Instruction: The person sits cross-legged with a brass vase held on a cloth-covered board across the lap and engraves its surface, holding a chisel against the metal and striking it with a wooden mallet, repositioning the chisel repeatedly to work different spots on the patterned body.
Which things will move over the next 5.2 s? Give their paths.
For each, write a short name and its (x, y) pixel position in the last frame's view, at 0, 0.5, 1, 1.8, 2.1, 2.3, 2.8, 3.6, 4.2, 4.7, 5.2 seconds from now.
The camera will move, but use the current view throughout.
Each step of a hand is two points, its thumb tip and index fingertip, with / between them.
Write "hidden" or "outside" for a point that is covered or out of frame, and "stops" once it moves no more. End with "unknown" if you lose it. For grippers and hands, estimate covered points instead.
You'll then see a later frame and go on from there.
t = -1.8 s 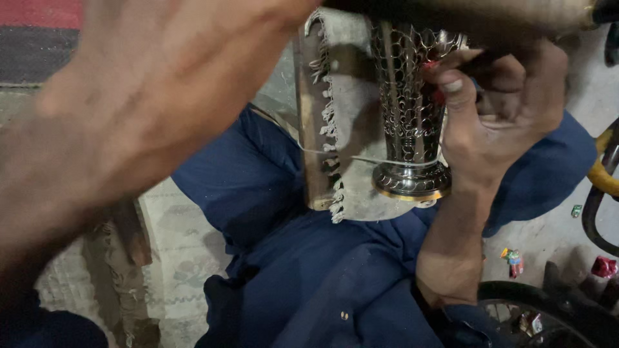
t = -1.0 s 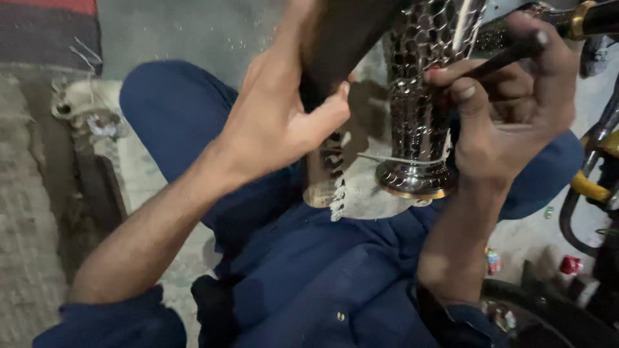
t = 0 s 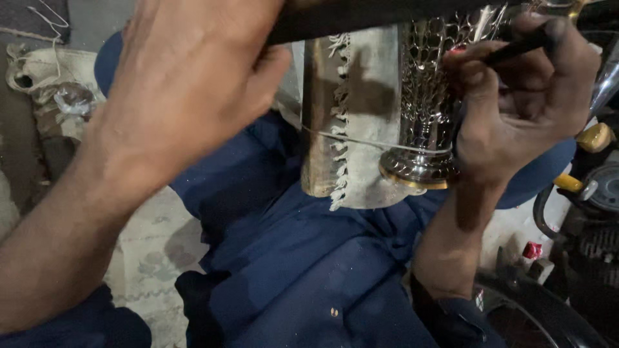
wooden mallet stick: (334, 15) (379, 16) (322, 8) (364, 14) (380, 17) (309, 36) (332, 39) (309, 38) (318, 25) (344, 32) (324, 20)
dark metal chisel: (508, 51) (503, 53) (508, 51) (502, 54) (496, 56) (512, 60) (476, 68) (480, 64) stops
left hand: (275, 43)/outside (272, 14)/(304, 18) (288, 14)/(303, 18) (307, 16)/(287, 29) (278, 10)/(302, 3) (320, 58)/(325, 19) (274, 57)/(285, 37) (278, 63)/(288, 44) (282, 51)/(296, 29) (268, 40)/(296, 12) (265, 49)/(299, 23)
right hand: (488, 51)/(533, 32) (480, 56)/(521, 40) (486, 53)/(529, 32) (480, 69)/(522, 35) (475, 65)/(527, 26) (478, 68)/(541, 30) (465, 82)/(483, 54) (466, 72)/(491, 49) (463, 76)/(494, 39) (467, 78)/(505, 42) (460, 77)/(508, 35)

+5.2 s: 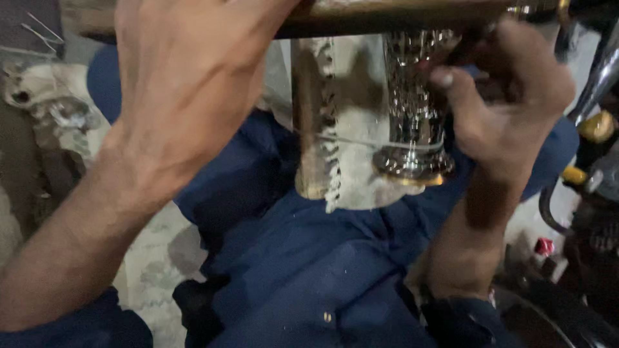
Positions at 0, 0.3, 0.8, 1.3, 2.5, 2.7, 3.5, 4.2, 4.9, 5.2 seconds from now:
wooden mallet stick: (300, 17) (292, 25) (279, 25) (264, 27) (308, 5) (313, 9) (305, 26) (180, 74) (303, 44) (321, 47)
dark metal chisel: (462, 48) (475, 54) (470, 61) (469, 59) (466, 61) (465, 61) (460, 64) (492, 57) (456, 64) (454, 60)
left hand: (243, 50)/(274, 21) (256, 63)/(278, 13) (276, 69)/(274, 30) (259, 59)/(258, 41) (246, 35)/outside (248, 41)/(269, 6) (301, 74)/(303, 3) (296, 128)/(268, 61) (290, 120)/(280, 68) (288, 102)/(303, 36)
right hand: (446, 67)/(489, 21) (454, 70)/(484, 36) (454, 76)/(487, 41) (448, 77)/(483, 42) (454, 71)/(473, 38) (453, 78)/(480, 37) (447, 80)/(473, 46) (484, 66)/(502, 35) (447, 77)/(462, 44) (444, 79)/(466, 39)

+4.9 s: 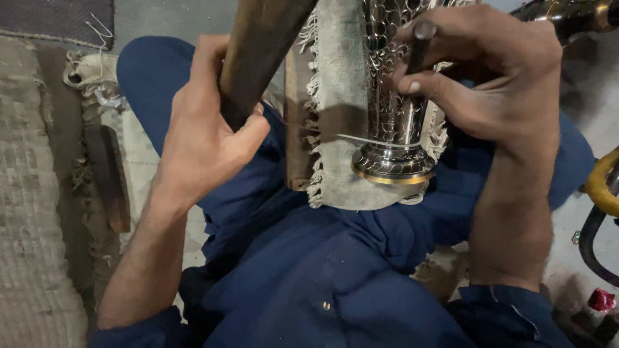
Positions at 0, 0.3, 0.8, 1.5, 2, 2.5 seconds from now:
wooden mallet stick: (263, 34) (267, 34) (278, 29) outside (278, 42) (269, 38)
left hand: (255, 104)/(237, 53) (247, 85)/(235, 18) (243, 67)/outside (243, 68)/outside (237, 71)/outside (231, 72)/outside
right hand: (411, 72)/(417, 37) (408, 75)/(420, 32) (414, 72)/(423, 22) (409, 72)/(411, 24) (411, 74)/(408, 30) (412, 73)/(413, 28)

